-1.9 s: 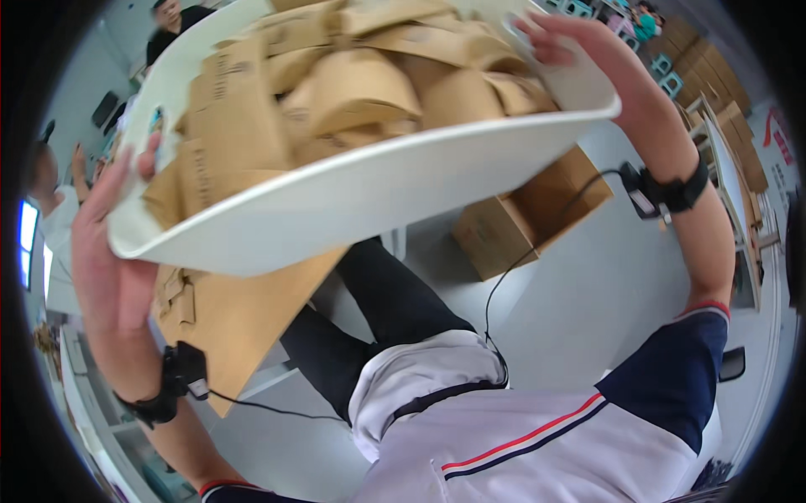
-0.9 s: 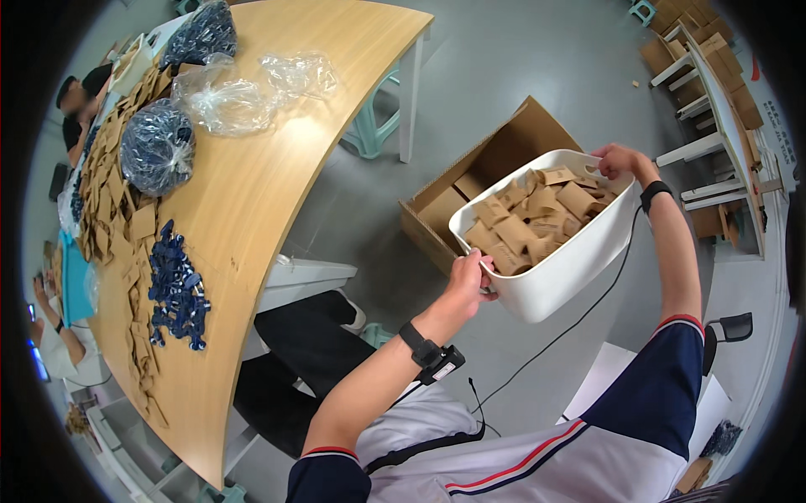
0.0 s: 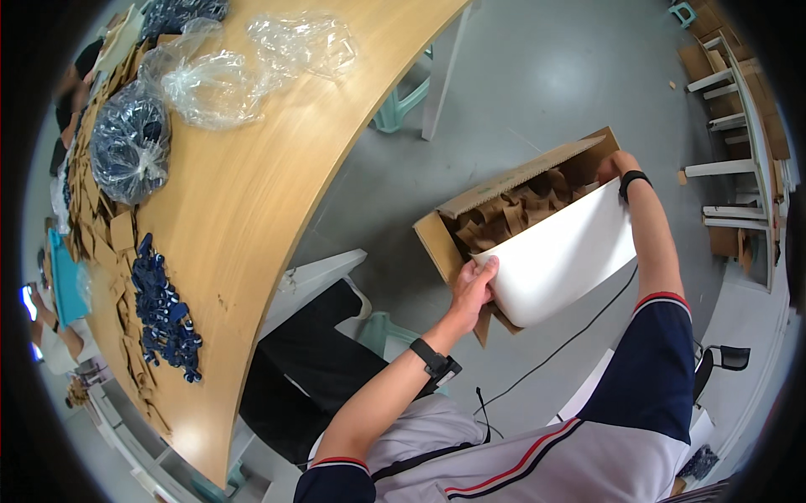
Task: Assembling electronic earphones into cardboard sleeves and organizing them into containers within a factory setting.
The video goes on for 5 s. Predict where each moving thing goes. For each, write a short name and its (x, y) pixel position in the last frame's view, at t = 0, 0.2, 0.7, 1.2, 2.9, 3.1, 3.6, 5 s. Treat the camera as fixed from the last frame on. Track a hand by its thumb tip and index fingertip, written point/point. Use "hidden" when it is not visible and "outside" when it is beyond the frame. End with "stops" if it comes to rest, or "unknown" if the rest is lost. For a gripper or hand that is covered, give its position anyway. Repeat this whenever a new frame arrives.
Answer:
white plastic bin: (554, 251) (563, 247) (606, 249) (626, 258) (88, 347) (90, 341) (100, 350) (100, 350)
batch of packed cardboard sleeves: (523, 211) (527, 222) (504, 243) (504, 243) hidden hidden hidden hidden
left hand: (495, 257)/(497, 261) (496, 265)/(505, 272) (525, 290)/(555, 305) (566, 339)/(557, 319) unknown
right hand: (601, 189)/(596, 187) (601, 163)/(604, 155) (625, 133)/(624, 128) (678, 163)/(675, 161) (59, 256)/(61, 255) (64, 255)/(68, 254) (49, 274)/(52, 241) (417, 315)/(429, 306)

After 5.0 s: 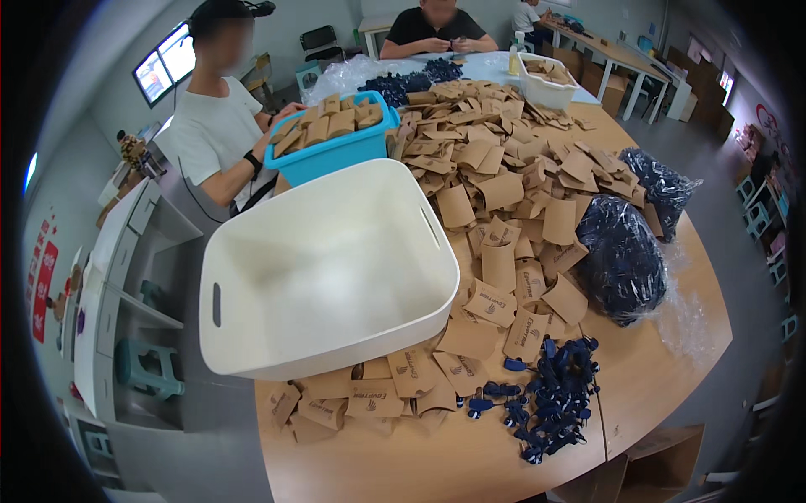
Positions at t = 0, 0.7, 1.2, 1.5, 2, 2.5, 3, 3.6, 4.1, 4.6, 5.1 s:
coiled navy earphones: (485, 401) (485, 401) (484, 391) (553, 392) outside outside outside outside outside hidden hidden
brown cardboard sleeve: (315, 429) (315, 429) (315, 429) (315, 429) (315, 429) (315, 429) (376, 454) outside outside outside outside
left hand: outside outside (316, 424)/(293, 393) (326, 432)/(305, 402) outside outside/(451, 487) (365, 472)/(363, 448) outside outside outside (414, 500)/(454, 482)
right hand: (531, 482)/(535, 481) outside (501, 397)/(491, 382) (557, 405)/(551, 375) outside outside outside outside outside outside outside

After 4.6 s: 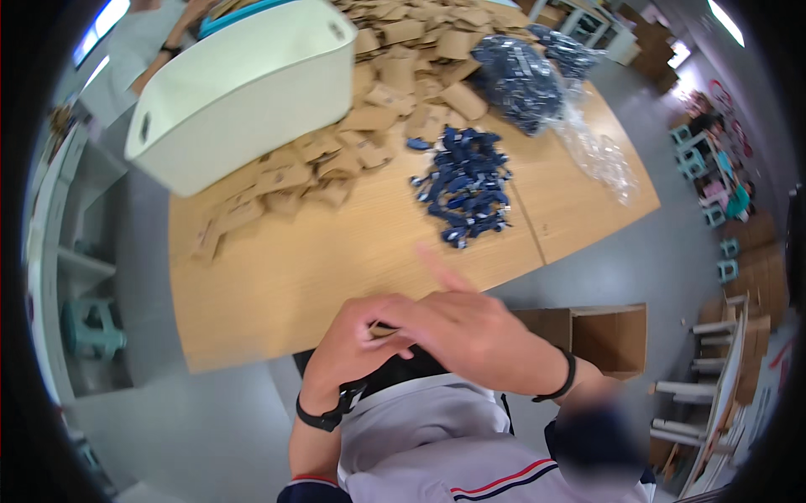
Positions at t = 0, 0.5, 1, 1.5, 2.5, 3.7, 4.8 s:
brown cardboard sleeve: (384, 331) (383, 295) (464, 286) (456, 316) (456, 362) (394, 307) (457, 392)
left hand: (411, 334)/(421, 318) (324, 276)/(370, 255) (433, 349)/(415, 315) (445, 358)/(448, 344) (448, 364)/(417, 273) (417, 304)/(431, 292) (457, 373)/(460, 378)
right hand: (426, 330)/(395, 309) (386, 337)/(383, 285) (445, 338)/(450, 321) (452, 343)/(410, 278) (420, 375)/(406, 356) (433, 308)/(420, 309) (476, 425)/(405, 386)

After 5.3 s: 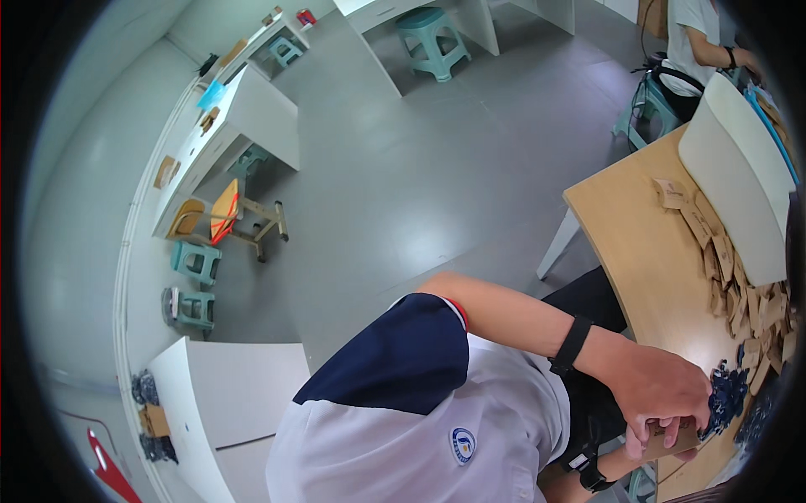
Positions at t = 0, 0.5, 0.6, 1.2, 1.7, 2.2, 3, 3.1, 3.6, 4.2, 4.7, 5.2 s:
brown cardboard sleeve: (670, 438) (678, 417) (673, 415) (749, 241) (757, 169) (757, 169) (757, 169) (757, 169) hidden hidden hidden hidden
coiled navy earphones: hidden hidden hidden hidden (698, 435) (713, 431) (754, 374) (752, 381) (745, 426) hidden (724, 425) hidden
brown cardboard sleeve: (670, 194) (670, 194) (670, 194) (670, 194) (670, 194) (670, 194) (670, 194) (670, 194) (684, 207) (704, 230) (691, 402) (685, 394)
left hand: (635, 451)/(692, 422) (662, 419)/(695, 392) (661, 408)/(694, 387) (737, 264)/(763, 179) unknown
right hand: (659, 405)/(692, 392) (655, 411)/(693, 406) (653, 414)/(693, 411) (656, 415)/(665, 383) (692, 449)/(699, 446) (710, 435)/(721, 426) unknown

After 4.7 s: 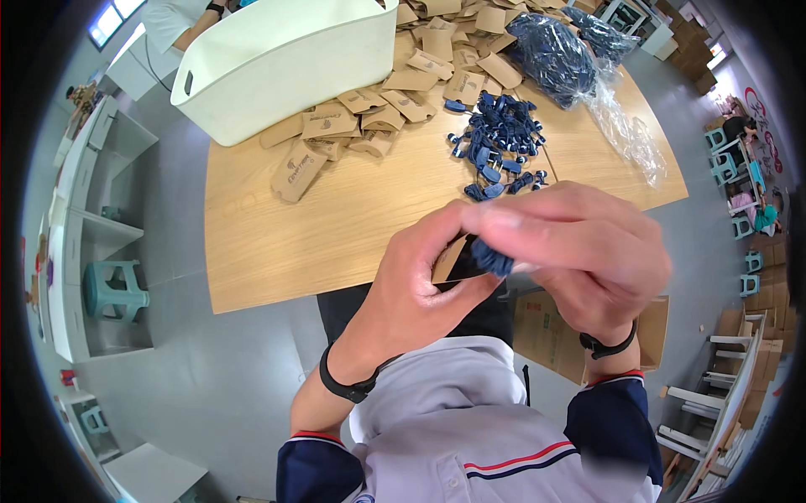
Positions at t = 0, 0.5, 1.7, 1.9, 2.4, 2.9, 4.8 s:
brown cardboard sleeve: (453, 260) (438, 266) (471, 189) (469, 186) (481, 228) (480, 276) (460, 238)
left hand: (494, 270)/(492, 228) (477, 277)/(482, 264) (471, 228)/(466, 194) (470, 224)/(466, 195) (459, 272)/(484, 254) (459, 290)/(442, 289) (448, 222)/(460, 221)
right hand: (524, 238)/(501, 205) (470, 263)/(455, 253) (479, 232)/(484, 209) (491, 224)/(488, 207) (492, 206)/(452, 206) (450, 296)/(442, 308) (470, 256)/(465, 234)

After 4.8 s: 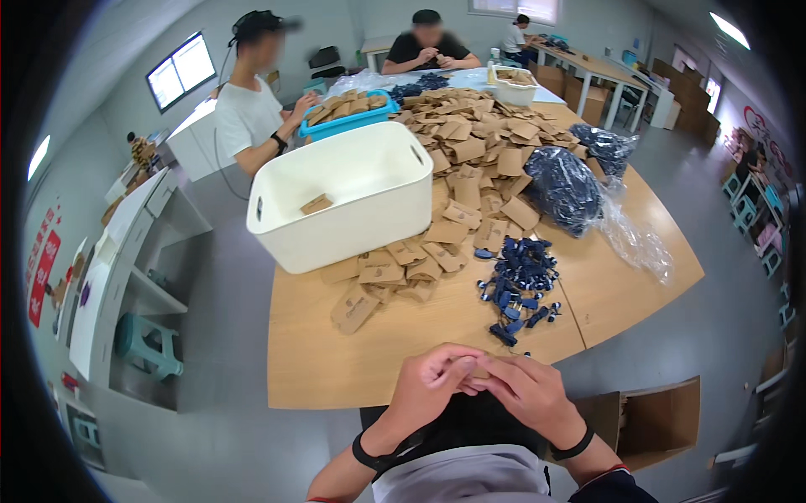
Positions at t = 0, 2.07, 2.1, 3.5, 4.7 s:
brown cardboard sleeve: (479, 370) (354, 189) (354, 189) hidden hidden
coiled navy earphones: (519, 321) (515, 329) (512, 327) (511, 355) (488, 396)
brown cardboard sleeve: (355, 308) (355, 308) (355, 308) (355, 308) (490, 382)
left hand: (470, 358)/(480, 357) (328, 177)/(295, 143) (335, 180)/(301, 146) (381, 337)/(397, 321) (508, 390)/(503, 370)
right hand: (487, 383)/(481, 368) (518, 331)/(510, 315) (516, 331)/(507, 314) (530, 347)/(525, 333) (550, 398)/(532, 386)

